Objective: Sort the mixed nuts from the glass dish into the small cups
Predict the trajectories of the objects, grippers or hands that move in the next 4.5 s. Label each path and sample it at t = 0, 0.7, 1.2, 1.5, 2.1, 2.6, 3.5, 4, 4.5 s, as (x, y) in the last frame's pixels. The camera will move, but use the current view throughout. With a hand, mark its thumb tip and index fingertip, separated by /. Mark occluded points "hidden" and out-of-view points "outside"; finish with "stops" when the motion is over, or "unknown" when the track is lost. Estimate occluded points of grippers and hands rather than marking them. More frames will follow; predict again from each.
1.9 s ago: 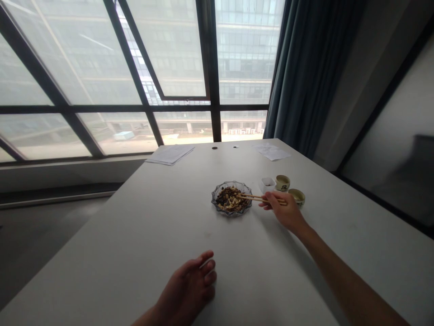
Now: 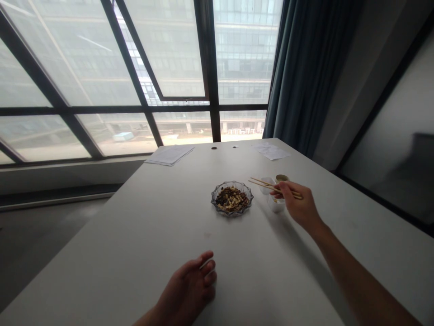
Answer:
pair of wooden chopsticks: (275, 188) (254, 197) (253, 199) (257, 196) (268, 189) (308, 191) (266, 197) (258, 199) (258, 200)
pale nut: hidden hidden hidden hidden (246, 178) (280, 192) hidden hidden hidden
right hand: (279, 183)/(274, 187) (257, 194)/(253, 198) (256, 196)/(252, 203) unknown

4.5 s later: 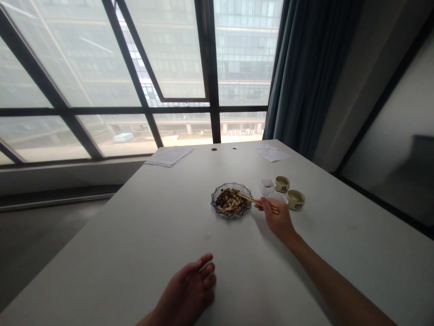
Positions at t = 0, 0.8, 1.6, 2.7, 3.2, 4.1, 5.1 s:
pair of wooden chopsticks: (258, 202) (292, 184) (263, 198) (267, 198) (294, 183) (263, 200) (256, 205)
right hand: (260, 198)/(256, 207) (296, 173)/(292, 181) (263, 193)/(260, 200) (269, 191)/(263, 196) (300, 172)/(294, 180) (264, 192)/(260, 201) (256, 202)/(253, 210)

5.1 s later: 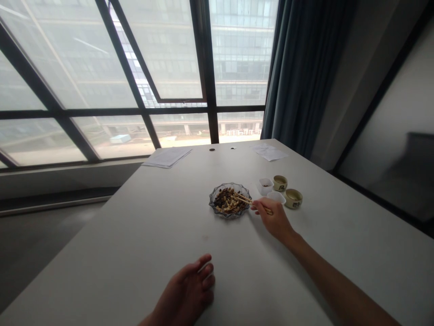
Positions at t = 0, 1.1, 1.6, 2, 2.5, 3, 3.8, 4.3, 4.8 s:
pair of wooden chopsticks: (254, 205) (304, 190) (271, 192) (257, 202) (261, 199) (303, 185) (305, 188) (262, 196) (256, 203)
pale nut: hidden hidden hidden hidden (240, 196) (268, 183) hidden hidden hidden
right hand: (254, 201)/(252, 209) (300, 179)/(298, 185) (272, 185)/(268, 192) (256, 197)/(254, 206) (260, 192)/(257, 202) (301, 173)/(297, 181) (301, 177)/(298, 183) (263, 191)/(258, 198) (255, 198)/(251, 205)

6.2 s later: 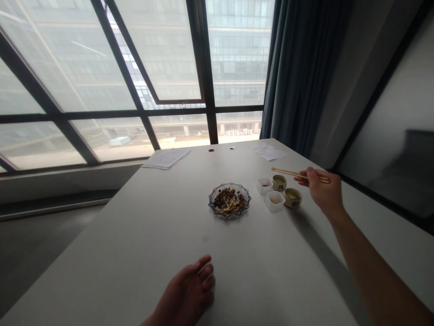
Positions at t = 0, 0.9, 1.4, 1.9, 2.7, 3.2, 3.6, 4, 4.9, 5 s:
pair of wooden chopsticks: (300, 176) (303, 178) (303, 175) (256, 198) (253, 203) (254, 202) (281, 179) (293, 181) (261, 197) (259, 198)
right hand: (305, 166)/(301, 174) (304, 169)/(302, 176) (305, 168)/(301, 174) (260, 193)/(255, 199) (256, 199)/(251, 203) (258, 197)/(252, 202) (290, 172)/(283, 179) (296, 169)/(293, 178) (262, 191)/(258, 198) (260, 194)/(256, 201)

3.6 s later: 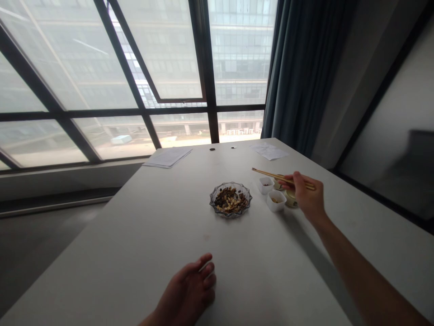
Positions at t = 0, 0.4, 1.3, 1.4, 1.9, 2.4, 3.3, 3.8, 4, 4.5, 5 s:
pair of wooden chopsticks: (283, 178) (295, 180) (263, 196) (261, 198) (256, 203) (266, 191) (292, 180) (271, 188) (262, 197) (257, 201) (257, 200)
right hand: (292, 171)/(285, 178) (299, 168)/(295, 178) (264, 191)/(260, 198) (262, 193)/(258, 200) (256, 201)/(254, 210) (269, 187)/(264, 193) (294, 171)/(290, 179) (273, 184)/(269, 190) (262, 195)/(260, 204) (256, 202)/(258, 210) (256, 202)/(256, 209)

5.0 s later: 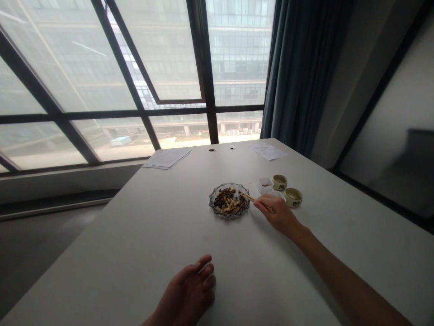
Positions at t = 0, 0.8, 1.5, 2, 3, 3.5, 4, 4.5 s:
pair of wooden chopsticks: (256, 201) (262, 199) (259, 203) (256, 203) (259, 202) (266, 196) (285, 188) (307, 180)
right hand: (255, 203)/(255, 210) (259, 198)/(260, 206) (256, 205)/(256, 210) (254, 206)/(252, 210) (261, 199)/(265, 211) (270, 192)/(269, 202) unknown

